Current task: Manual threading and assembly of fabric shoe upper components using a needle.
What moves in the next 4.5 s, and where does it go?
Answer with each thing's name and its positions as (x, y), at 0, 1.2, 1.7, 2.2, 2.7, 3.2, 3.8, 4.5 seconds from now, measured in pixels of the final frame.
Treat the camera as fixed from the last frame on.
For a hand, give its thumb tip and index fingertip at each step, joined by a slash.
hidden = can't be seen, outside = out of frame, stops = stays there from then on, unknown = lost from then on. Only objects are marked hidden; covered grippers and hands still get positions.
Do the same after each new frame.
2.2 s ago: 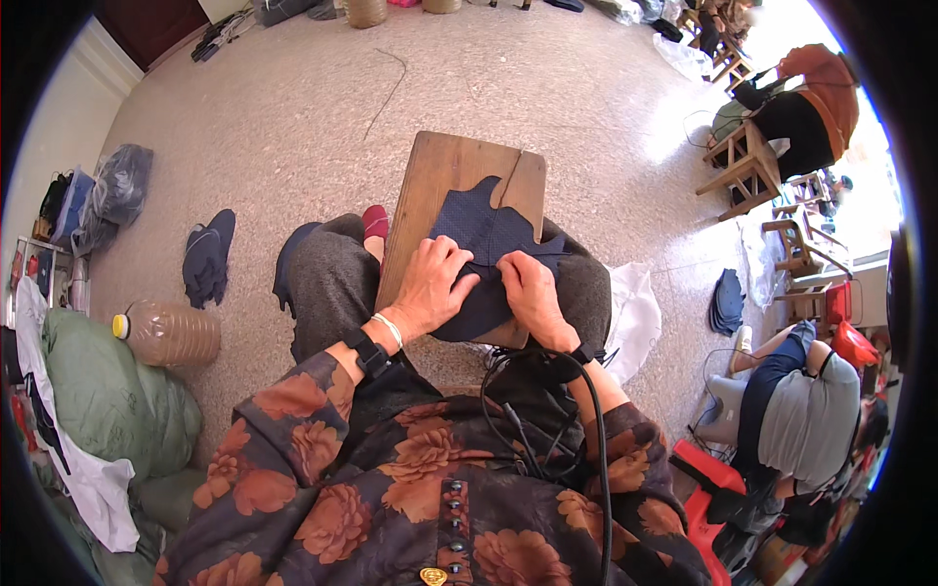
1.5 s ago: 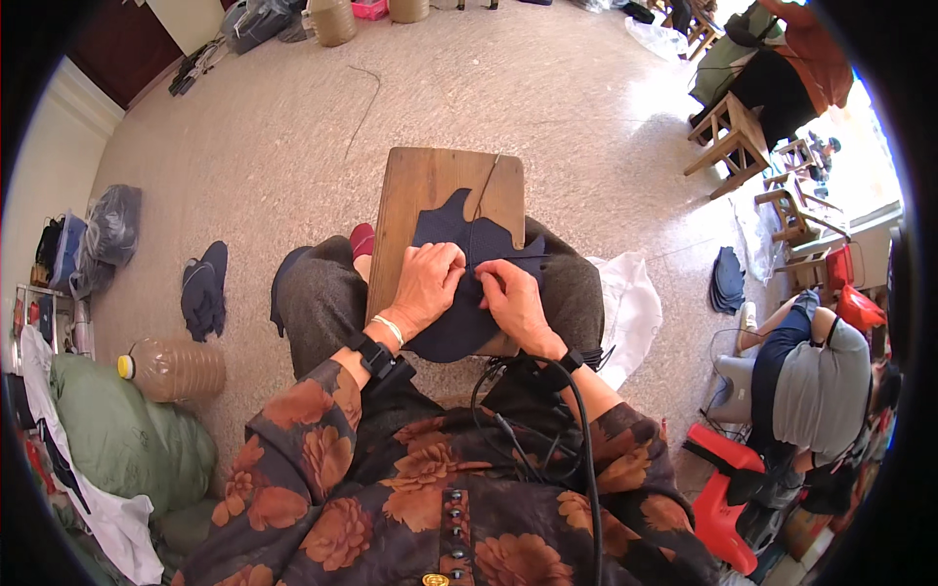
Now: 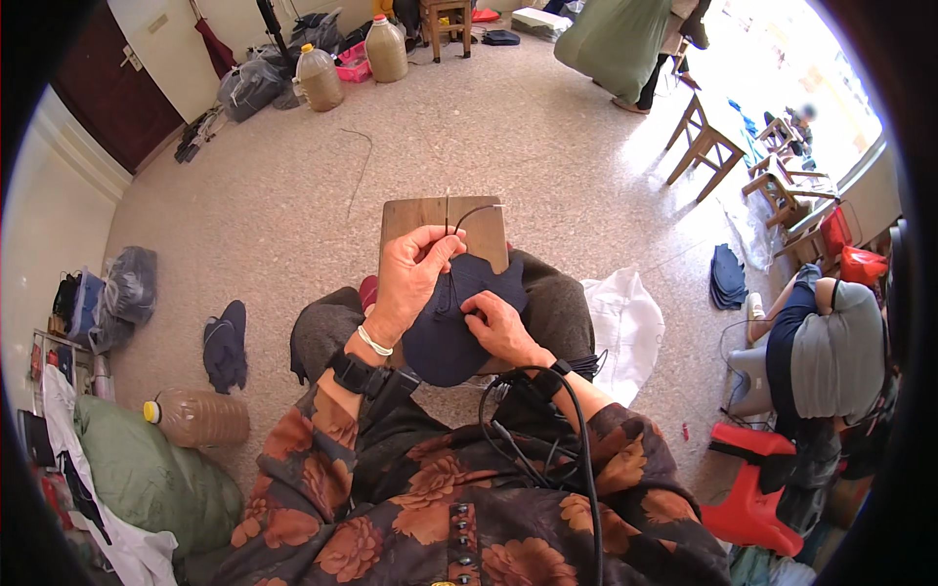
dark shoelace with clear tips: (448, 278) (469, 292) (466, 296) (441, 292) (442, 302) (455, 306) (461, 304) (470, 296)
left hand: (457, 240)/(463, 236) (465, 259)/(462, 257) (435, 318)/(434, 308) (436, 321)/(431, 301) (435, 320)/(432, 303) (441, 323)/(435, 308) (465, 342)/(435, 294) (460, 309)/(454, 305)
right hand: (469, 319)/(467, 309) (497, 265)/(490, 267) (487, 271)/(483, 274) (449, 315)/(443, 303) (457, 320)/(445, 296) (468, 314)/(478, 311) (473, 291)/(481, 292) (486, 294)/(481, 288)

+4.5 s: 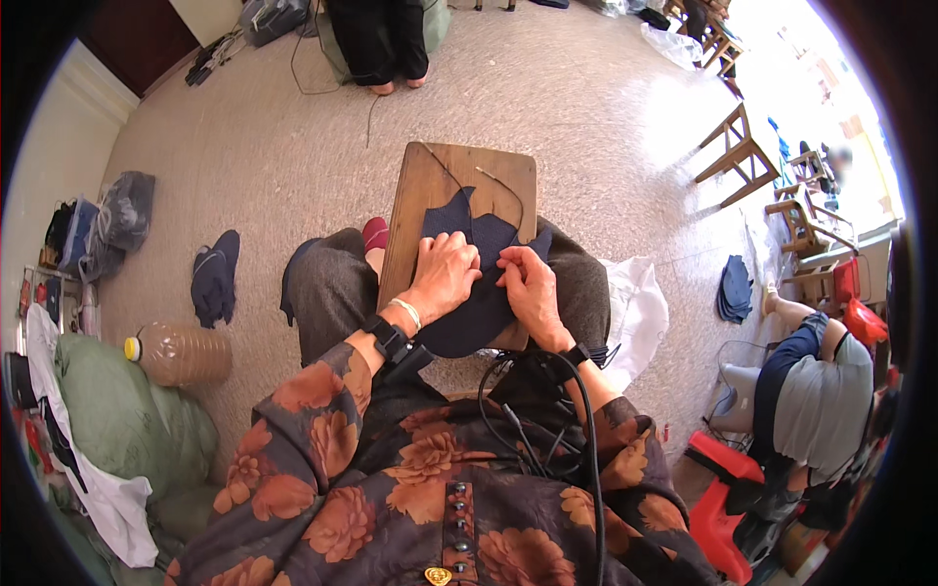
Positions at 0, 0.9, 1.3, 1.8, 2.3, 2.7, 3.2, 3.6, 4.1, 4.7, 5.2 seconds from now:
dark shoelace with clear tips: (490, 261) (490, 253) (481, 251) (490, 262) (482, 262) (490, 243) (505, 216) (499, 229) (499, 239) (462, 280) (470, 287)
left hand: (476, 273)/(471, 268) (477, 270)/(470, 267) (480, 272)/(475, 267) (470, 276)/(468, 268) (470, 272)/(470, 265) (471, 289)/(462, 247) (474, 285)/(465, 254) (476, 289)/(467, 260) (489, 270)/(488, 259) (427, 241)/(423, 245) (441, 255)/(440, 234)
right hand: (508, 262)/(502, 255) (511, 262)/(501, 252) (483, 252)/(483, 270) (507, 248)/(501, 259) (482, 253)/(480, 264) (500, 209)/(497, 223) (530, 161)/(518, 166) (540, 166)/(526, 169) (534, 171)/(523, 170) (578, 228)/(569, 233) (525, 294)/(519, 299)

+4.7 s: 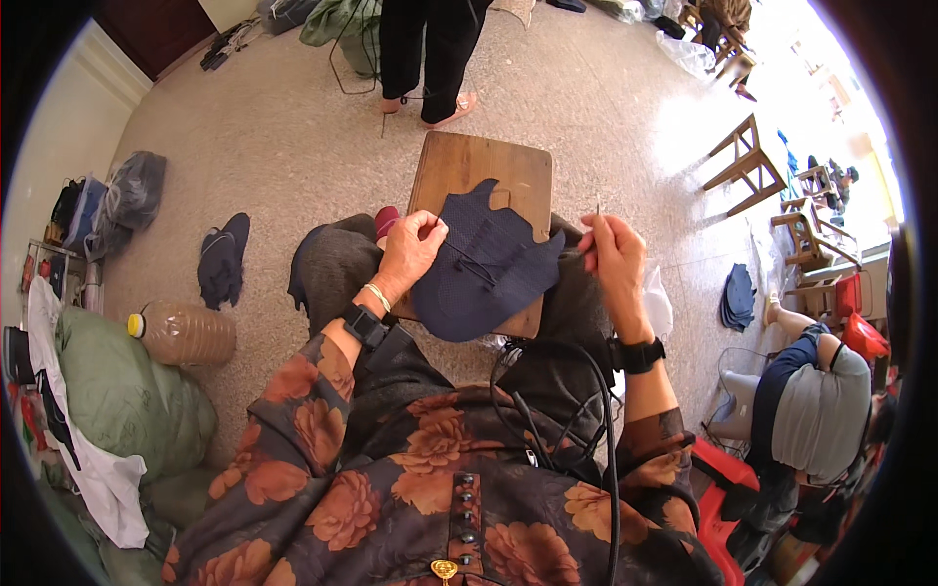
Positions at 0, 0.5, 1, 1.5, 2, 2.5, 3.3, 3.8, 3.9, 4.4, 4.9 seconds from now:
dark shoelace with clear tips: (478, 267) (485, 273) (493, 274) (497, 271) (500, 271) (503, 270) (471, 265) (471, 270) stops
left hand: (444, 227)/(440, 231) (458, 241)/(458, 220) (483, 278)/(478, 264) (489, 272)/(489, 262) (488, 270)/(488, 258) (492, 270)/(492, 262) (388, 219)/(389, 217) (436, 193)/(431, 188) (441, 197)/(435, 192) (420, 201)/(425, 200) (441, 263)/(444, 257)
right hand: (592, 221)/(583, 226) (539, 282)/(532, 288) (524, 282)/(524, 281) (514, 280)/(519, 279) (520, 277)/(524, 276) (526, 271)/(522, 266) (524, 272)/(521, 263) (516, 255)/(505, 265) (518, 260)/(508, 272) (523, 256)/(513, 269) (504, 266)/(503, 267)

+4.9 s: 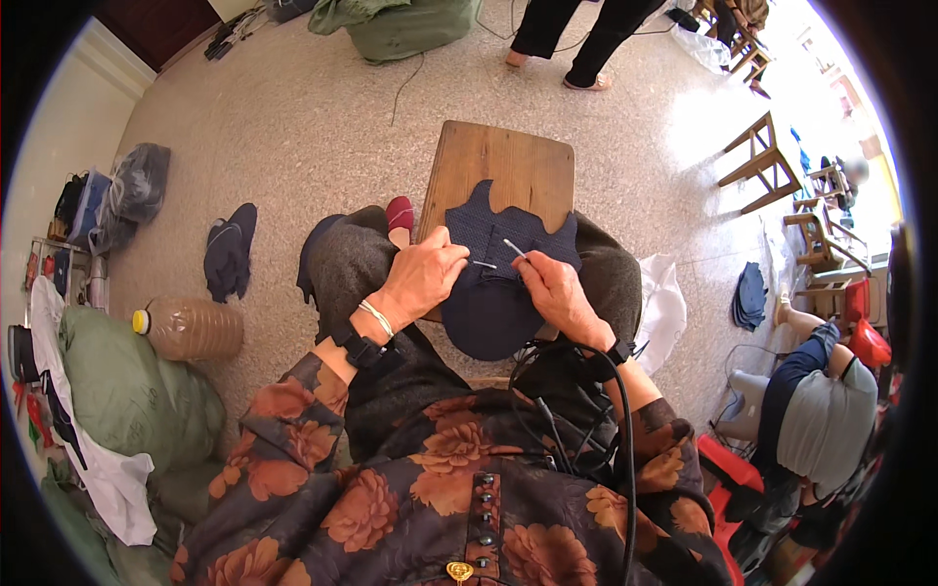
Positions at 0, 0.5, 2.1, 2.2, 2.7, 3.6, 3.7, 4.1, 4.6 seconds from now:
dark shoelace with clear tips: (494, 274) (492, 270) (495, 260) (494, 259) (494, 254) (496, 254) (498, 254) (522, 270) (532, 283)
left hand: (458, 261)/(461, 254) (460, 258)/(459, 253) (477, 255)/(475, 254) (475, 255)/(472, 255) (481, 254)/(480, 251) (482, 257)/(480, 252) (485, 250)/(483, 248) (480, 249)/(482, 249) (484, 271)/(485, 256)
right hand: (525, 265)/(523, 266) (514, 272)/(511, 268) (522, 261)/(517, 258) (521, 261)/(517, 258) (505, 261)/(509, 253) (515, 261)/(518, 259) (515, 262)/(519, 258) (588, 279)/(594, 282) (611, 296)/(611, 291)

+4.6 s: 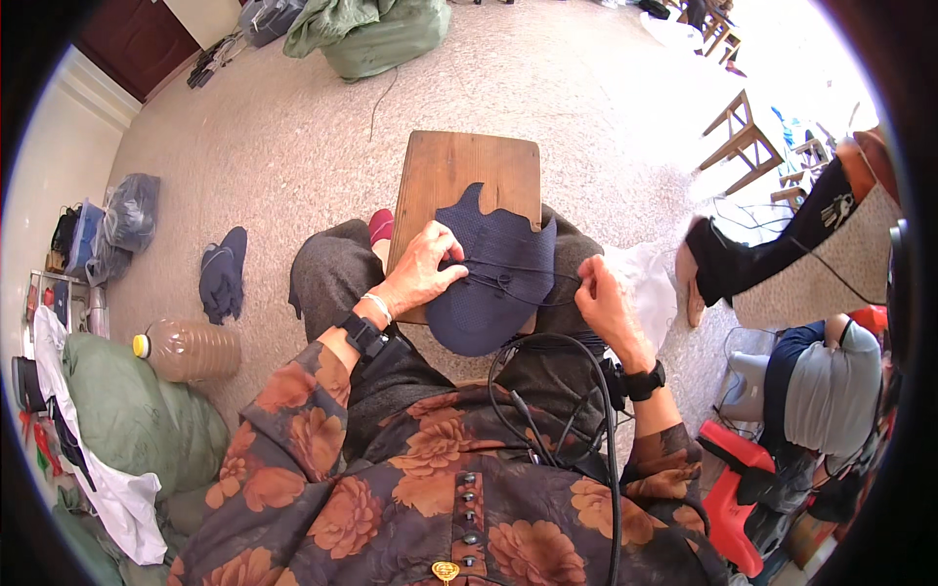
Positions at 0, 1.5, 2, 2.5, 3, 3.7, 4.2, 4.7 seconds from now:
dark shoelace with clear tips: (506, 278) (521, 272) (511, 278) (500, 279) (490, 267) (493, 272) (497, 265) (498, 266)
left hand: (459, 271)/(458, 257) (470, 320)/(478, 314) (475, 316)/(478, 312) (475, 340)/(485, 324) (467, 251)/(471, 239) (473, 234)/(479, 210) (493, 267)/(497, 248) (493, 261)/(493, 255)
right hand: (586, 284)/(585, 279) (616, 275)/(597, 262) (603, 265)/(596, 261) (585, 256)/(574, 255) (533, 272)/(533, 277) (530, 268)/(528, 268) stops

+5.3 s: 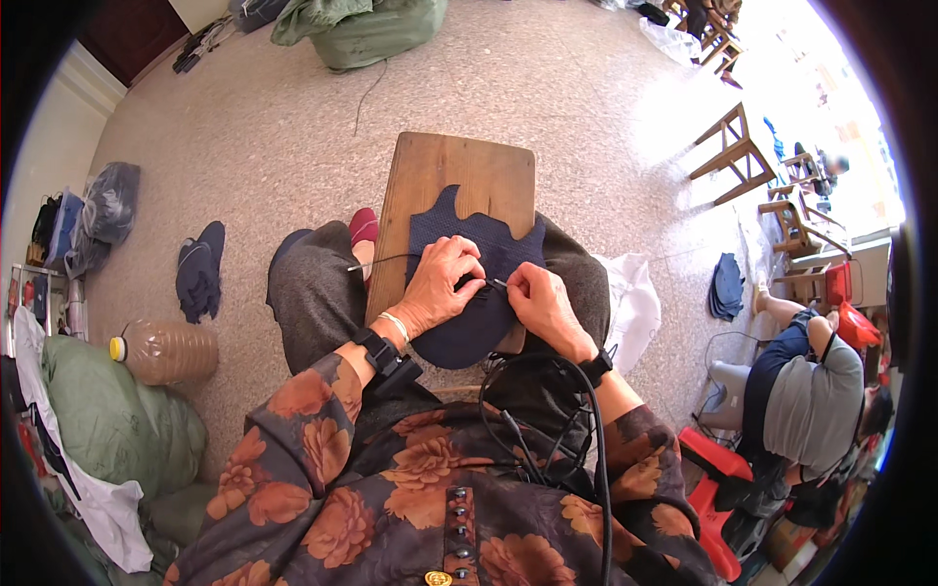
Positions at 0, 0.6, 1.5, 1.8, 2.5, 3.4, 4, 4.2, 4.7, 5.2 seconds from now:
dark shoelace with clear tips: (490, 284) (489, 274) (491, 272) (493, 274) (489, 272) (460, 274) stops
left hand: (480, 283)/(478, 275) (482, 275)/(486, 259) (480, 273)/(485, 258) (484, 271)/(486, 264) (482, 263)/(482, 260) (413, 246)/(415, 217) (410, 250)/(416, 253) (436, 243)/(456, 228) (437, 213)/(451, 198) (430, 226)/(435, 227)
right hand: (517, 286)/(516, 286) (504, 276)/(509, 274) (514, 274)/(519, 275) (511, 275)/(515, 275) (517, 264)/(512, 262) (506, 243)/(494, 243) (516, 250)/(505, 250) (516, 248)/(505, 247) (510, 247)/(501, 245) (504, 251)/(497, 250)

